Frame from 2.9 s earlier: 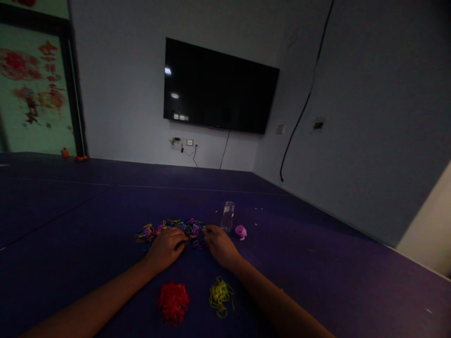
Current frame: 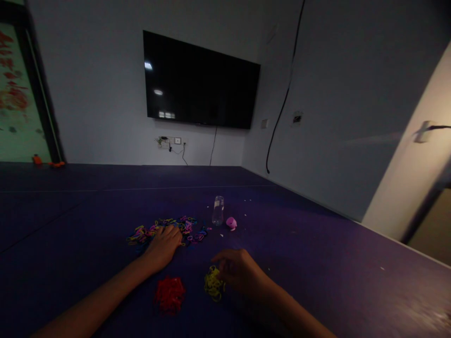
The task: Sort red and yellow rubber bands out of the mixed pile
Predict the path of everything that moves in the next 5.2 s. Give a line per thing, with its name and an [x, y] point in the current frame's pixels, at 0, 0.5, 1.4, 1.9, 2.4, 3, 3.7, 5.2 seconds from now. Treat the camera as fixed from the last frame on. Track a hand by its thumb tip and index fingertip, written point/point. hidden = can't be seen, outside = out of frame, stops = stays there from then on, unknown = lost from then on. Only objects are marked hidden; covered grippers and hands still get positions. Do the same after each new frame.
left hand: [178, 242]/[179, 247] [205, 266]/[205, 272] [174, 230]/[174, 238] [180, 241]/[186, 237] [178, 239]/[181, 238] [175, 238]/[182, 234] [178, 238]/[187, 233] [175, 237]/[181, 233]
right hand: [220, 276]/[211, 266] [223, 265]/[213, 261] [212, 276]/[197, 268] [192, 230]/[180, 226] [195, 236]/[185, 236] [195, 238]/[184, 239] [192, 234]/[181, 230] [202, 225]/[194, 225]

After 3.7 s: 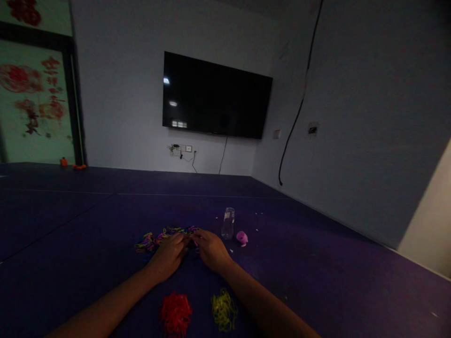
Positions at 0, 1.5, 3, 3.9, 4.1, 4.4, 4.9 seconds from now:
right hand: [199, 245]/[188, 240] [210, 237]/[201, 235] [202, 237]/[196, 238] [203, 235]/[198, 239] [201, 238]/[198, 245] stops

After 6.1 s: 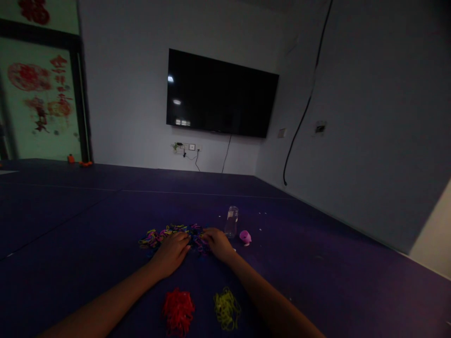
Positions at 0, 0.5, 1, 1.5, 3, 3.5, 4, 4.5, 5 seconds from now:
yellow rubber band: hidden hidden [206, 232] [206, 232] [190, 249] [199, 256] [225, 291] hidden hidden
left hand: [189, 246]/[194, 243] [189, 246]/[193, 242] [188, 245]/[195, 241] [187, 242]/[194, 242] [186, 249]/[186, 256] [193, 250]/[187, 254] [194, 253]/[186, 257] [196, 251]/[196, 249] [200, 261]/[204, 249]
right hand: [204, 236]/[199, 242] [203, 238]/[199, 244] [207, 229]/[203, 236] [207, 229]/[204, 239] [187, 255]/[188, 255] [199, 260]/[197, 259] [222, 295]/[220, 292] [215, 231]/[207, 231] [210, 244]/[198, 242]

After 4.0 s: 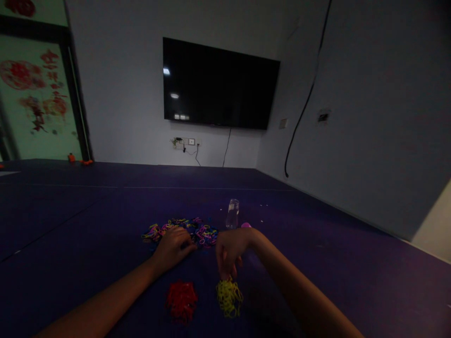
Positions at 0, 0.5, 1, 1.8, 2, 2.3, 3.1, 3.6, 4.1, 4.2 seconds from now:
left hand: [197, 246]/[189, 249] [199, 244]/[198, 242] [203, 254]/[207, 242] [201, 251]/[204, 240] [201, 251]/[203, 241] [201, 250]/[203, 240] [199, 248]/[199, 247] [195, 242]/[202, 236] [191, 237]/[197, 240] [192, 237]/[197, 239]
right hand: [225, 285]/[223, 282] [217, 225]/[209, 224] [212, 237]/[201, 235] [215, 237]/[208, 238] [215, 237]/[208, 237] [215, 236]/[204, 234] [212, 241]/[204, 241] [213, 234]/[203, 234] stops

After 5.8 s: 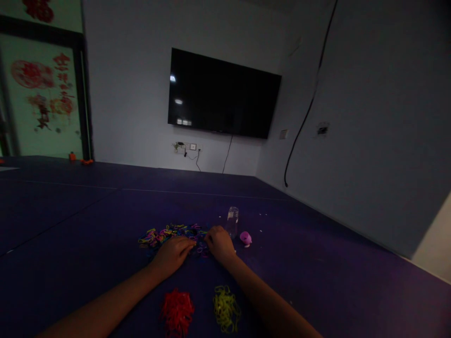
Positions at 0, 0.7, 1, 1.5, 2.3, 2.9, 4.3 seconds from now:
left hand: [192, 246]/[198, 247] [191, 247]/[198, 247] [191, 248]/[198, 248] [192, 248]/[198, 249] [189, 245]/[197, 235] [193, 250]/[197, 250] [187, 243]/[192, 246]
right hand: [207, 238]/[205, 241] [216, 236]/[206, 235] [212, 238]/[200, 234] [205, 238]/[198, 240] [202, 244]/[191, 245] [200, 249]/[194, 250] [194, 252]/[194, 253]

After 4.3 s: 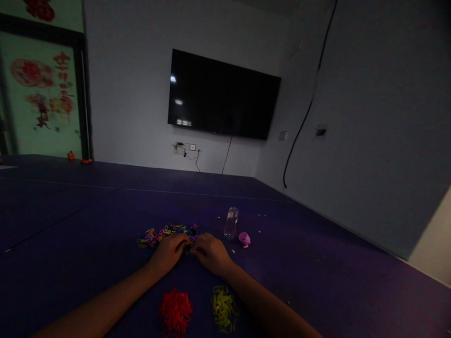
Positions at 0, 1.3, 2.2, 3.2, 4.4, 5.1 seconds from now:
right hand: [193, 252]/[192, 254] [194, 249]/[191, 247] [195, 246]/[192, 248] [211, 226]/[206, 233] [204, 233]/[203, 243] [199, 240]/[198, 247]

